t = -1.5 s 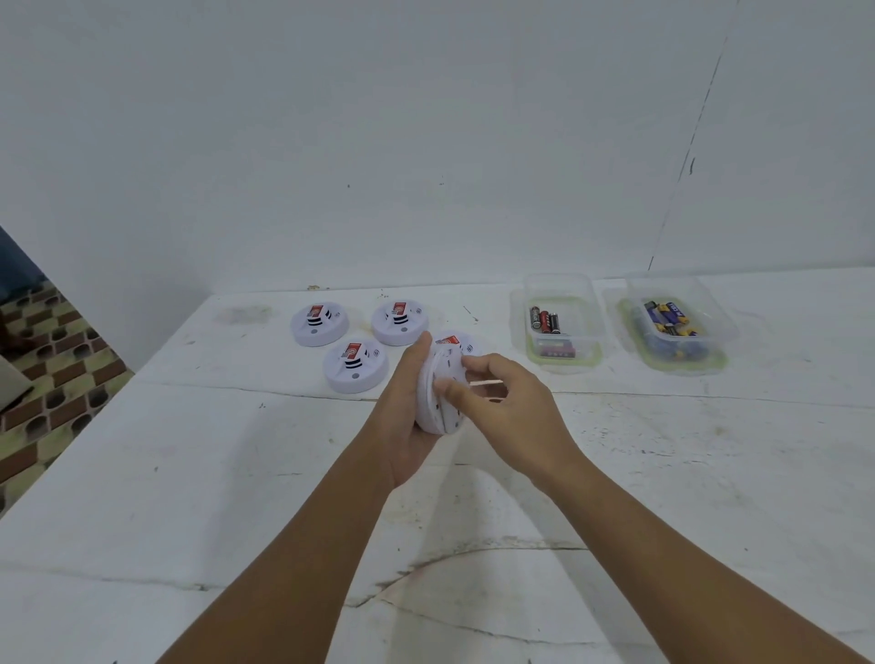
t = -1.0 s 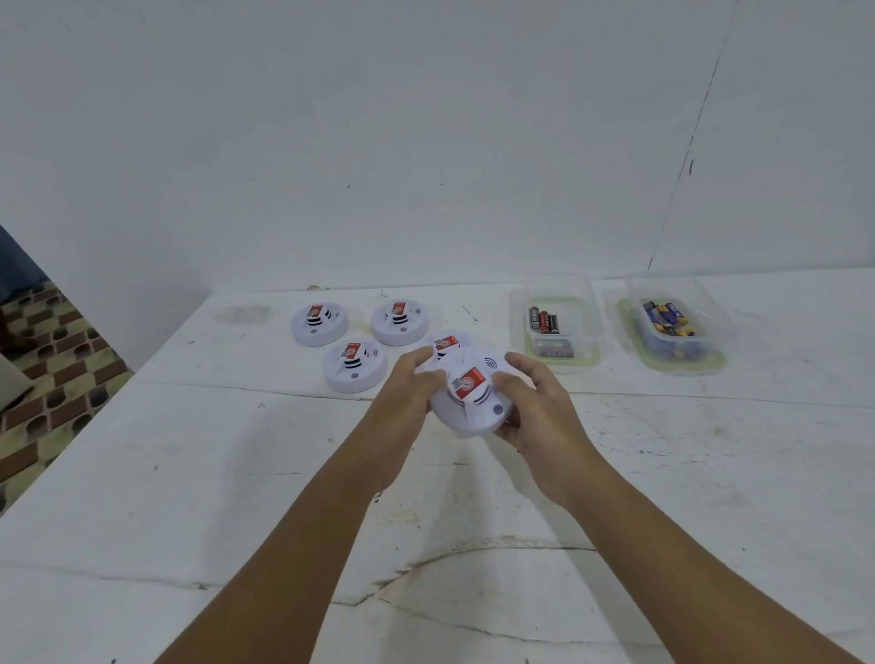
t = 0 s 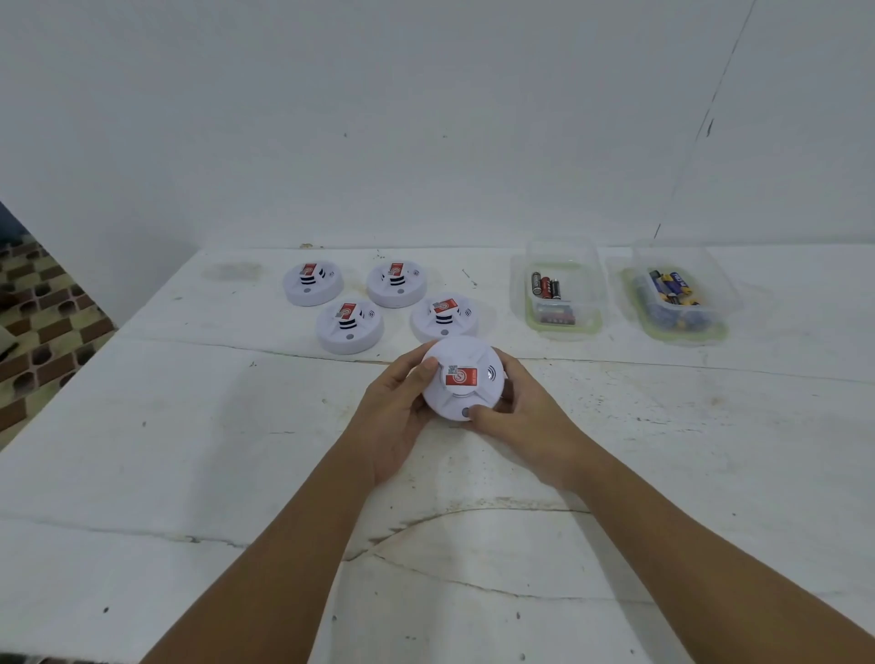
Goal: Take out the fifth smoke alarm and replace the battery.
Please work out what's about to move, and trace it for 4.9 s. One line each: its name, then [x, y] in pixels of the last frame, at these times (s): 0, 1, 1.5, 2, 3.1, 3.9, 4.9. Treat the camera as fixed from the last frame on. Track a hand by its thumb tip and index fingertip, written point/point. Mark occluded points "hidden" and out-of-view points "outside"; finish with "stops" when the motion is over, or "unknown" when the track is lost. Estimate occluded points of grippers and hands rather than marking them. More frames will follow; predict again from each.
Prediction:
right hand: [464, 417]/[472, 355] [467, 416]/[473, 350] [484, 398]/[465, 358] [489, 399]/[467, 355] [489, 395]/[467, 355] [488, 397]/[469, 356] [471, 388]/[494, 337]

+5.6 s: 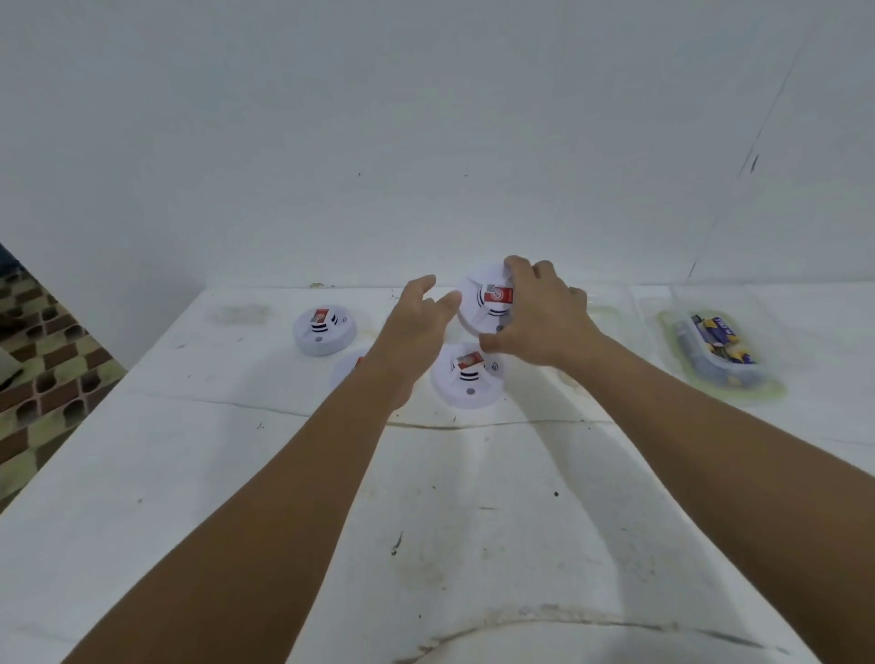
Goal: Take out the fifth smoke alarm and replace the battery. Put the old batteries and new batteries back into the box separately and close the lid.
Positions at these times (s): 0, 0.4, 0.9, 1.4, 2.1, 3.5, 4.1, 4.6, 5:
white round smoke alarm: [492, 298] [495, 317] [500, 323] stops
clear box with red and green batteries: [595, 321] [595, 321] [597, 327] [600, 334] [570, 424] [446, 533] stops
clear lid with green rim: [596, 359] [596, 359] [596, 359] [608, 356] [580, 459] [584, 460] [602, 439] [477, 438] [434, 464]
left hand: [454, 289]/[438, 275] [449, 314]/[457, 323] [533, 340]/[527, 357] [574, 354]/[573, 380] [503, 416]/[504, 432] [459, 422]/[436, 415] [587, 450]/[584, 430] [415, 394]/[424, 396] [381, 427]/[364, 422]
right hand: [478, 343]/[507, 275] [495, 339]/[511, 303] [561, 301]/[551, 286] [630, 376]/[610, 382] [615, 411]/[640, 379] [534, 520]/[541, 461] [628, 448]/[612, 424] [554, 394]/[547, 386] [515, 418]/[504, 412]

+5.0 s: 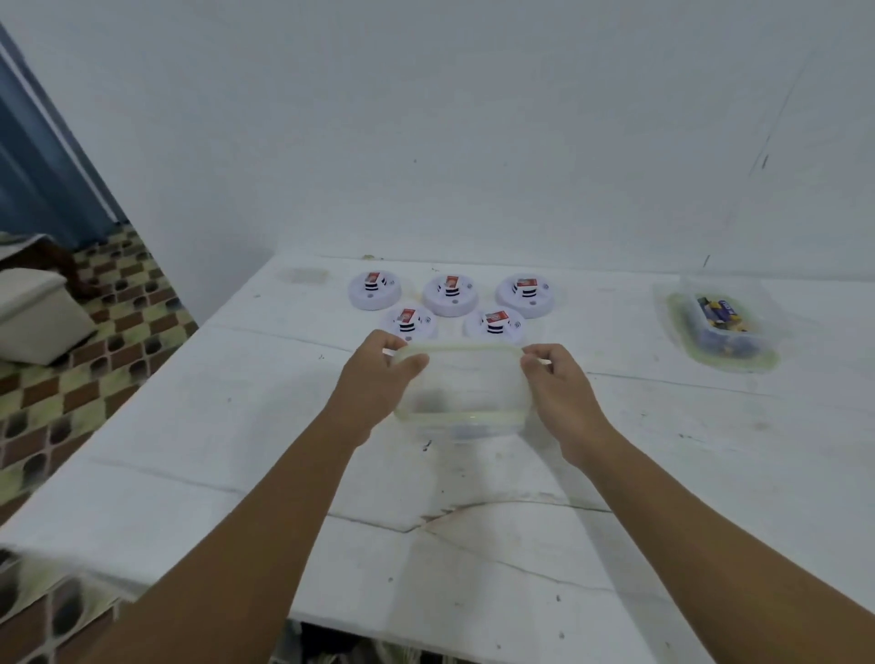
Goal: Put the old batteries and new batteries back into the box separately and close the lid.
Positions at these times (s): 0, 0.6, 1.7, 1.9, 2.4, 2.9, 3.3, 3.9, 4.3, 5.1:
clear box with red and green batteries: [462, 405] [468, 400] [469, 401] [466, 402] [463, 419] [465, 418] [513, 422] [606, 355] [615, 309] [613, 309]
clear lid with green rim: [462, 383] [469, 386] [468, 385] [465, 385] [461, 409] [465, 408] [512, 413] [605, 346] [615, 300] [618, 298]
left hand: [423, 350]/[409, 349] [415, 356]/[408, 361] [410, 372]/[380, 367] [441, 398]/[416, 418] [438, 389]/[433, 381] [435, 391]/[445, 373] [534, 434]/[476, 367] [629, 399]/[603, 341] [635, 344]/[608, 296] [694, 366]/[675, 384]
right hand: [530, 354]/[522, 352] [537, 359]/[525, 354] [513, 364]/[529, 341] [489, 360]/[491, 339] [500, 382]/[484, 408] [506, 386]/[498, 425] [543, 394]/[552, 361] [653, 347]/[648, 336] [657, 309]/[650, 321] [725, 349]/[710, 351]

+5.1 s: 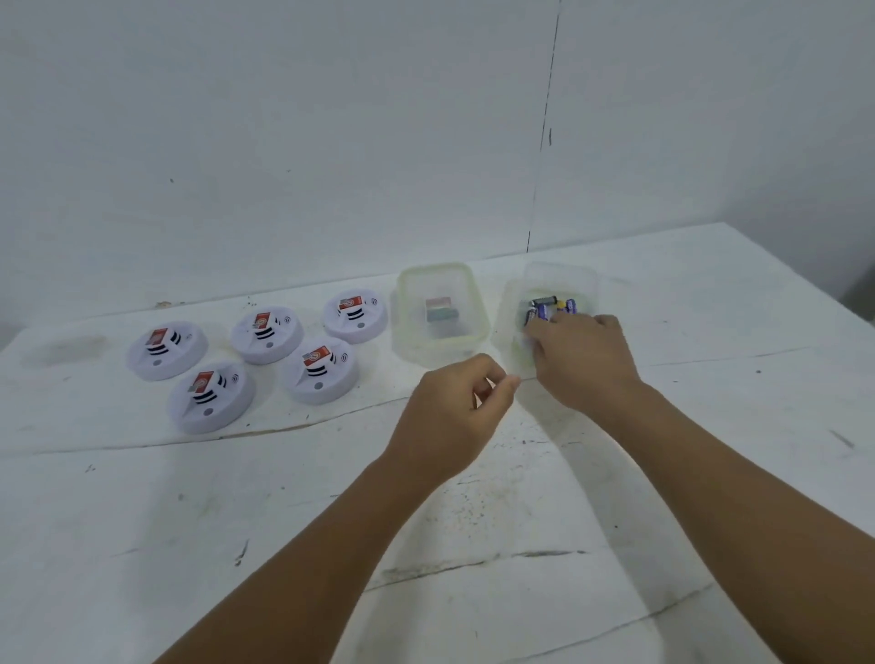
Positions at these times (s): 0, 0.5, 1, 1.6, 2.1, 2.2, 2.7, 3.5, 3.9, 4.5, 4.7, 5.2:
clear box with blue and yellow batteries: [556, 312] [522, 408] [430, 455] [426, 439] [222, 514] [221, 526] [222, 531] [222, 531] [222, 531] [222, 531] [222, 531] [218, 539]
clear lid with green rim: [552, 333] [519, 431] [434, 488] [452, 479] [452, 479] [452, 479] [439, 475] [454, 424] [333, 461] [206, 509] [206, 520] [197, 523]
left hand: [511, 377]/[499, 399] [405, 415]/[419, 427] [382, 421]/[365, 464] [347, 424]/[340, 442] [152, 500]/[134, 530] [158, 513]/[127, 547] [344, 456]/[342, 451] [407, 427]/[398, 437] [275, 363]/[262, 351] [147, 462]/[144, 453] [151, 483]/[147, 473] [140, 477]/[140, 490]
right hand: [547, 338]/[537, 341] [434, 419]/[468, 443] [438, 387]/[447, 377] [503, 390]/[504, 392] [322, 460]/[334, 466] [321, 462]/[332, 480] [426, 461]/[427, 434] [509, 378]/[527, 352] [422, 371]/[429, 386] [325, 433]/[323, 430] [319, 439]/[317, 431] [301, 443]/[290, 451]

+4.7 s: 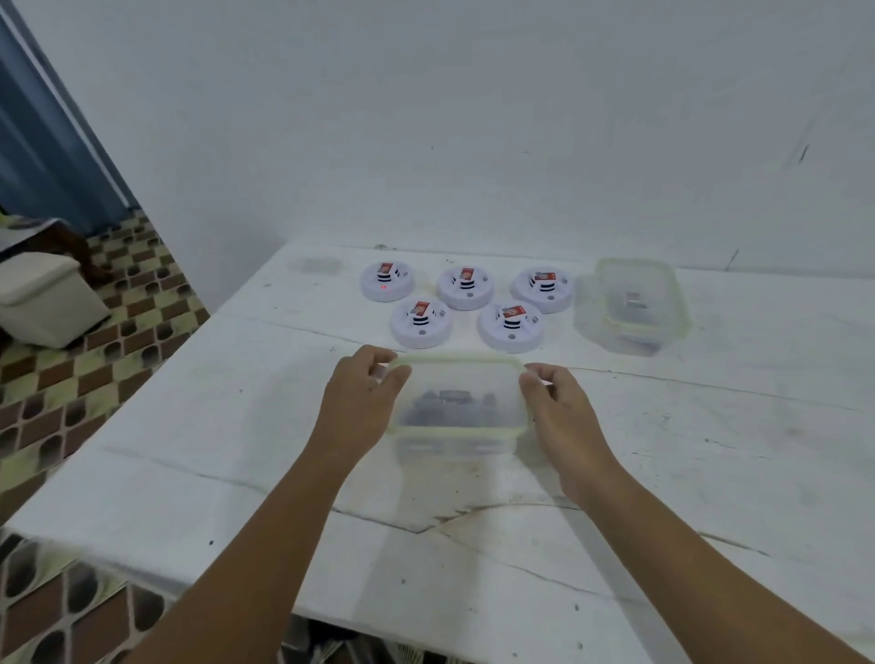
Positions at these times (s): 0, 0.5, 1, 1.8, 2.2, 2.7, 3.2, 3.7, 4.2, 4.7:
clear box with blue and yellow batteries: [458, 413] [454, 414] [452, 413] [456, 418] [459, 415] [462, 417] [640, 438] [771, 423] [759, 323] [754, 309]
clear lid with green rim: [458, 394] [453, 394] [451, 393] [454, 409] [458, 405] [462, 407] [648, 429] [785, 411] [769, 311] [764, 297]
left hand: [402, 363]/[394, 357] [397, 356]/[387, 368] [393, 377]/[397, 372] [424, 396]/[404, 376] [428, 391]/[425, 369] [427, 395]/[444, 377] [652, 465]/[628, 408] [780, 485]/[760, 422] [779, 356]/[757, 329] [767, 343]/[747, 316]
right hand: [530, 370]/[525, 365] [521, 367]/[498, 375] [523, 376]/[501, 418] [492, 384]/[511, 395] [503, 391]/[483, 408] [504, 397]/[491, 430] [690, 433]/[690, 397] [838, 426]/[831, 398] [812, 319]/[799, 315] [800, 305]/[791, 303]

